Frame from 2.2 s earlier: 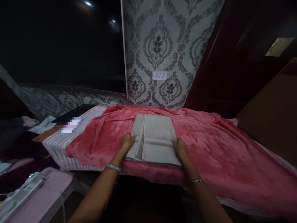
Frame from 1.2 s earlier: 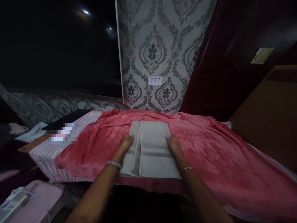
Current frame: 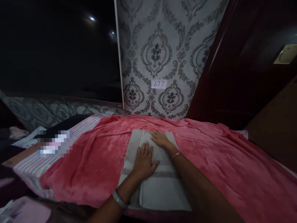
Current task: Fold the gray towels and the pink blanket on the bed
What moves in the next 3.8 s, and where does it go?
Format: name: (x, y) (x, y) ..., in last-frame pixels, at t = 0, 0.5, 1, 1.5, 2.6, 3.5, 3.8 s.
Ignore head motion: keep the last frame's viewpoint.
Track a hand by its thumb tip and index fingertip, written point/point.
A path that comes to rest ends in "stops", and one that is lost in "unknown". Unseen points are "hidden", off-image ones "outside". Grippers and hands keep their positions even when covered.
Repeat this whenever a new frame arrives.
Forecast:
gray towel: (155, 166) (155, 168) (154, 171) (154, 167) (157, 177) (155, 174) (155, 175)
left hand: (158, 162)/(153, 147) (160, 172)/(155, 153) (163, 190)/(159, 165) (162, 190)/(158, 166) unknown
right hand: (151, 138)/(149, 132) (145, 141)/(141, 135) (144, 135)/(143, 130) (151, 135)/(149, 131) (183, 208)/(168, 201) (199, 206)/(192, 190) (193, 167)/(189, 161)

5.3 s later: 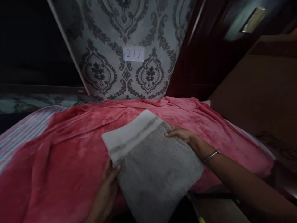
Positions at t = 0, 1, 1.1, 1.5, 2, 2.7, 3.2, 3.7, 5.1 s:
gray towel: (151, 162) (164, 160) (164, 164) (254, 166) outside outside outside outside outside
left hand: (123, 164)/(118, 152) (137, 149)/(137, 140) (143, 146)/(144, 138) unknown
right hand: (168, 137)/(159, 129) (209, 161)/(195, 146) (222, 168)/(204, 149) unknown

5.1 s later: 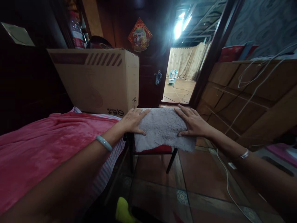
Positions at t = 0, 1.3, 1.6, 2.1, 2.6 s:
left hand: (146, 135)/(150, 110) (140, 132)/(147, 114) (139, 135)/(143, 113) (97, 170)/(98, 150) outside
right hand: (175, 135)/(173, 108) (185, 130)/(183, 113) (182, 133)/(181, 112) (152, 127)/(151, 111) unknown

